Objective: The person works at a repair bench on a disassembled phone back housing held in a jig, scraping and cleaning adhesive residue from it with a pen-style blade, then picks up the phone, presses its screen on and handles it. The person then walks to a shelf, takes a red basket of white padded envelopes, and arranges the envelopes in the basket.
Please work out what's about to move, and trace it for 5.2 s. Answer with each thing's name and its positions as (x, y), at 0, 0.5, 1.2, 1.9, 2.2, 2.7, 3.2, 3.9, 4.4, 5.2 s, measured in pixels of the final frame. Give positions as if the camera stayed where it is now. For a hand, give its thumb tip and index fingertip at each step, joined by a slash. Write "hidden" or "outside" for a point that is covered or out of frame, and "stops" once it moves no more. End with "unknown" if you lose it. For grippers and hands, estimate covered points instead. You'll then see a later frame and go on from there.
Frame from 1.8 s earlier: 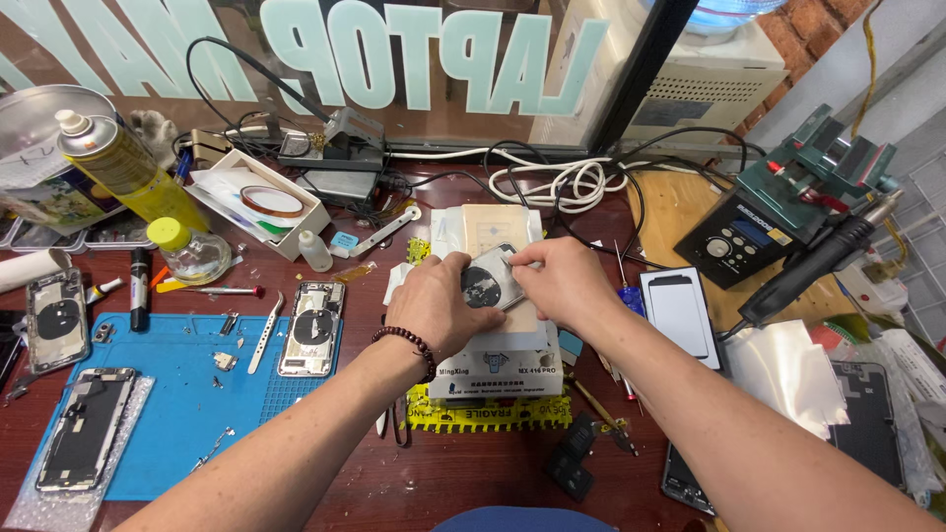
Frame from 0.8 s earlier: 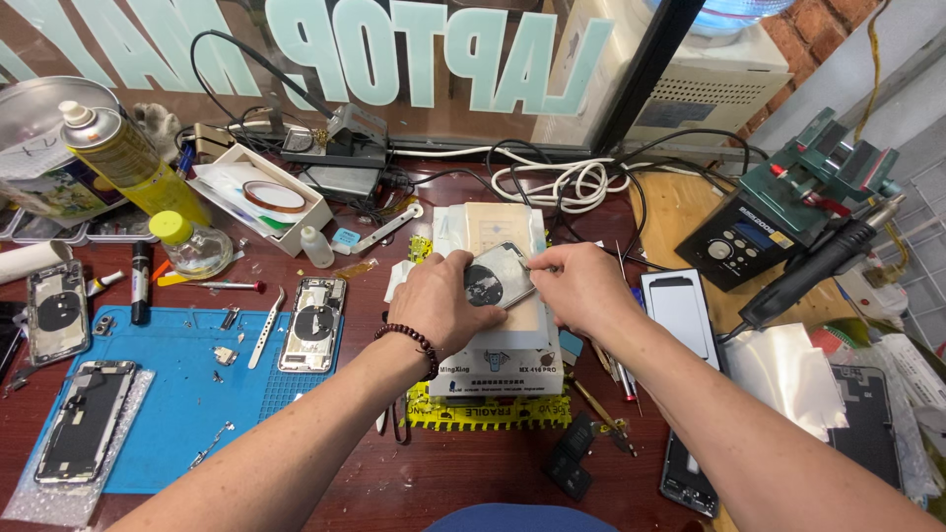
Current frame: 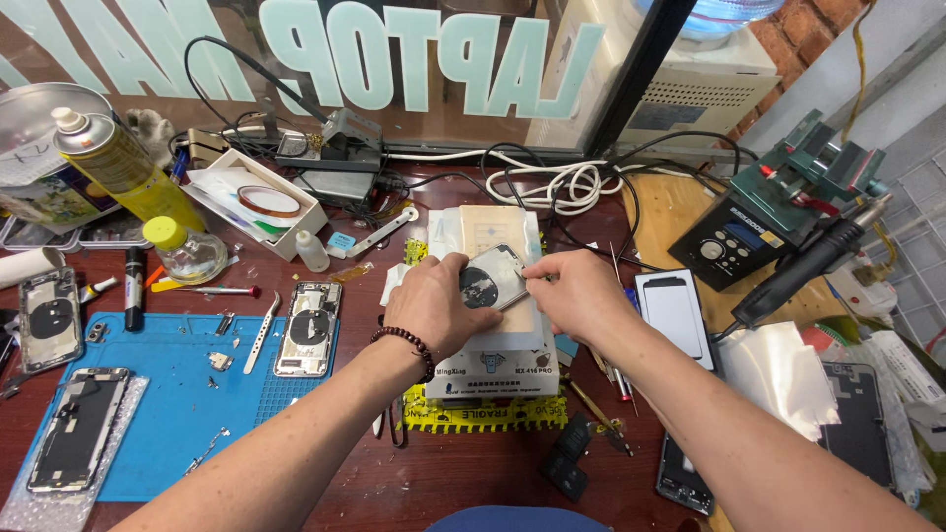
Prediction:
silver phone back housing with black coil: (480, 285) (482, 285) (482, 285) (486, 283) (483, 283) (481, 283) (481, 284) (479, 284) (469, 296) (466, 239)
metal pen-style blade: (538, 276) (540, 276) (529, 297) (528, 306) (523, 299) (528, 261) (523, 261) (527, 253) (564, 309) (568, 278)
left hand: (495, 323)/(462, 271) (497, 321)/(463, 266) (496, 320)/(460, 269) (499, 318)/(464, 265) (498, 317)/(463, 265) (497, 320)/(463, 271) (499, 321)/(464, 268) (497, 321)/(461, 267) (469, 279)/(451, 268) (439, 224)/(448, 227)
right hand: (534, 289)/(526, 282) (533, 288)/(523, 278) (524, 307)/(516, 297) (523, 314)/(515, 303) (518, 304)/(511, 295) (519, 270)/(512, 265) (513, 270)/(504, 262) (512, 251)/(510, 242) (535, 279)/(532, 267) (543, 250)/(544, 279)

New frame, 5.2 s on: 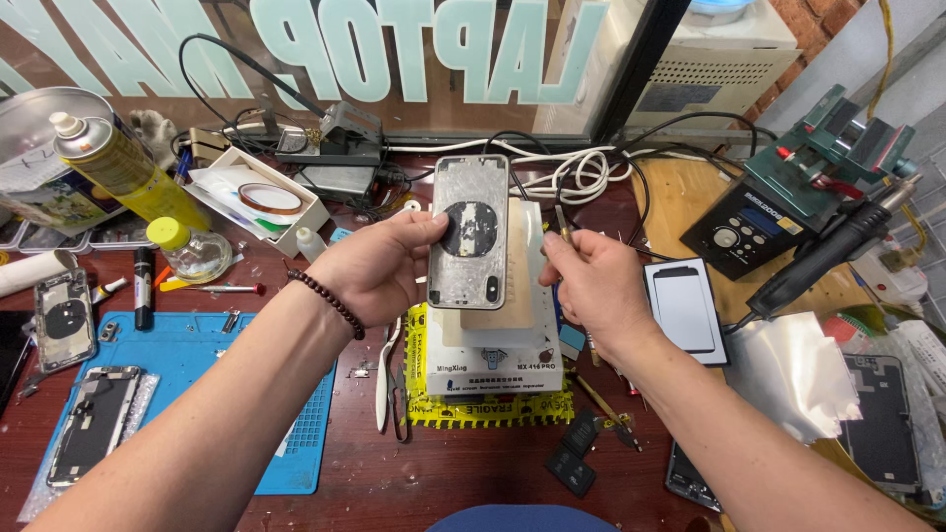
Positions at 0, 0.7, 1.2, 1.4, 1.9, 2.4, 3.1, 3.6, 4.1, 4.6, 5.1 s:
silver phone back housing with black coil: (469, 232) (494, 255) (471, 256) (465, 282) (472, 283) (474, 282) (471, 283) (471, 283) stops
metal pen-style blade: (575, 269) (559, 257) (582, 225) (561, 261) (528, 284) hidden hidden hidden hidden hidden hidden
left hand: (440, 217)/(450, 220) (457, 170)/(452, 198) (429, 248)/(446, 244) (424, 282)/(429, 267) (490, 324)/(449, 267) (492, 322)/(456, 270) stops
right hand: (548, 241)/(550, 270) (533, 239)/(530, 255) (569, 209)/(557, 224) (552, 257)/(542, 231) (514, 290)/(505, 280) (501, 276)/(488, 268) (491, 272)/(482, 264) (490, 276)/(480, 265) (495, 269)/(488, 262) (510, 278)/(502, 270) (516, 293)/(506, 282)

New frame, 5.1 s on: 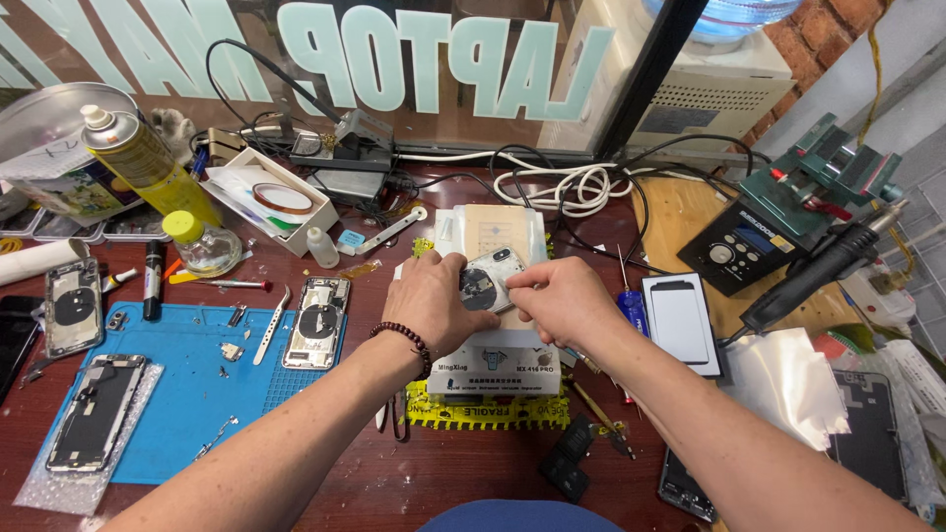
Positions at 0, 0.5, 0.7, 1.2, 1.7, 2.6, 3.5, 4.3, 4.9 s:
right hand: (516, 301)/(506, 290) (502, 286)/(493, 278) (504, 286)/(492, 278) (510, 288)/(500, 281) (505, 287)/(497, 280) (521, 301)/(513, 293) (523, 280)/(516, 268) (527, 279)/(519, 269) (520, 282)/(512, 273)

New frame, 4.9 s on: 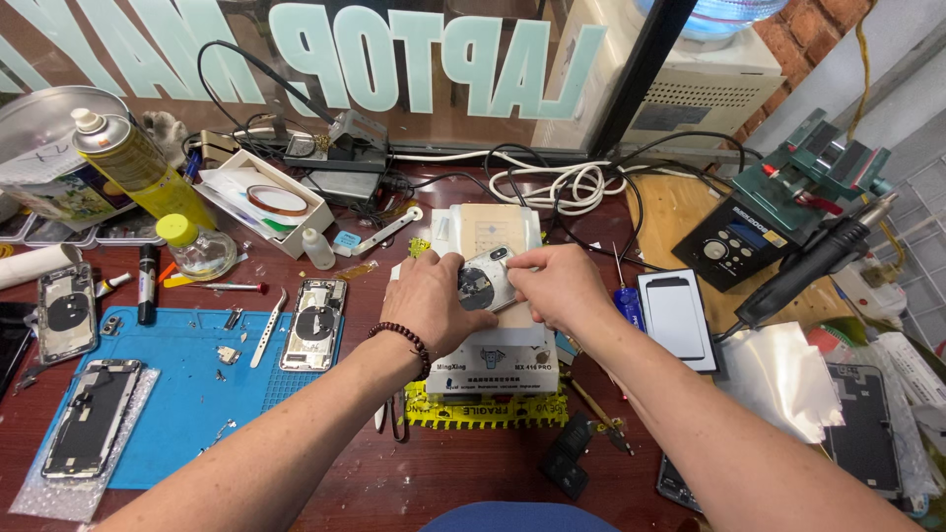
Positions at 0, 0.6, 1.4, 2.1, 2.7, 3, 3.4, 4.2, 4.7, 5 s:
metal pen-style blade: hidden hidden (550, 293) (548, 289) (549, 284) (550, 285) (526, 298) (529, 278) (529, 292) (531, 283)
right hand: (516, 280)/(508, 270) (525, 281)/(518, 271) (539, 298)/(531, 288) (536, 300)/(527, 287) (537, 293)/(526, 282) (537, 296)/(527, 284) (523, 303)/(515, 295) (518, 290)/(509, 279) stops

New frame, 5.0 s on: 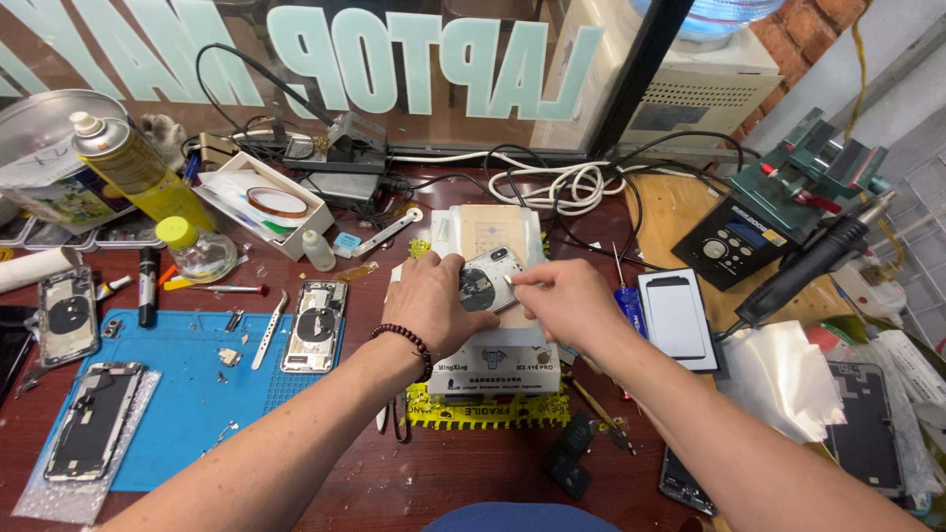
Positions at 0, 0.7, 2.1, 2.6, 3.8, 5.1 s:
silver phone back housing with black coil: (479, 285) (477, 286) (477, 286) (455, 298) (459, 286) (502, 277)
metal pen-style blade: (531, 284) hidden (560, 291) hidden (554, 288) hidden
left hand: (493, 324)/(456, 282) (493, 324)/(457, 279) (491, 318)/(450, 267) (434, 205)/(433, 232) (415, 274)/(419, 279) (471, 266)/(447, 251)
right hand: (517, 293)/(510, 284) (508, 280)/(498, 272) (544, 278)/(539, 267) (543, 287)/(531, 281) (524, 279)/(528, 257) (515, 277)/(518, 254)

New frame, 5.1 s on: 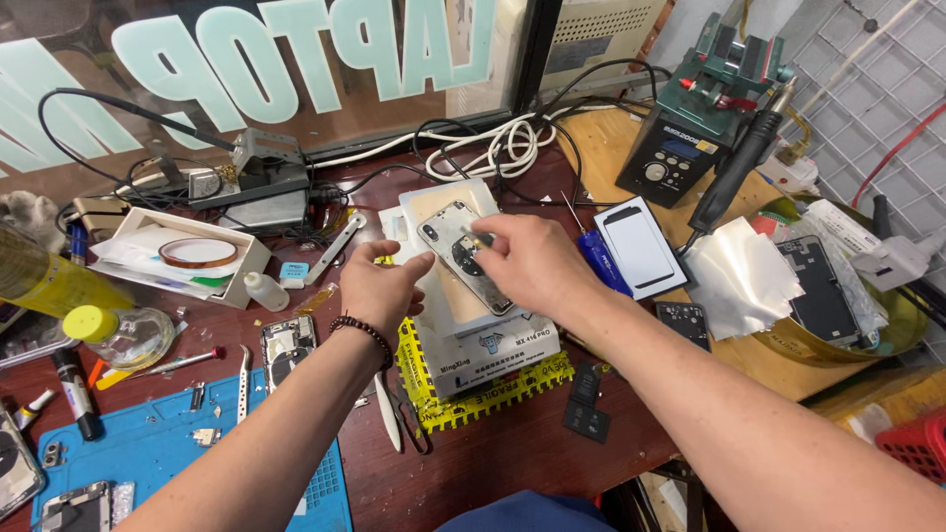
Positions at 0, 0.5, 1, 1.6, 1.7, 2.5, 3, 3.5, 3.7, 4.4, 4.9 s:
silver phone back housing with black coil: (469, 259) (472, 252) (487, 260) (496, 258) (492, 259) (436, 267) (442, 273) (447, 277) stops
metal pen-style blade: hidden hidden (516, 264) (557, 148) (550, 183) (498, 194) (488, 128) (461, 143) (460, 142) (433, 161) (455, 151)
left hand: (433, 256)/(402, 248) (461, 263)/(434, 217) (476, 268)/(447, 224) (472, 260)/(466, 268) (476, 259)/(478, 270) (412, 270)/(411, 250) (435, 261)/(405, 261) (442, 259)/(411, 269) stops
right hand: (482, 255)/(477, 231) (463, 256)/(454, 242) (484, 233)/(467, 214) (535, 177)/(529, 192) (537, 199)/(533, 217) (488, 218)/(489, 228) (474, 171)/(472, 173) (458, 192)/(457, 191) (454, 190)/(454, 189) (446, 204)/(449, 203) (455, 194)/(455, 194)

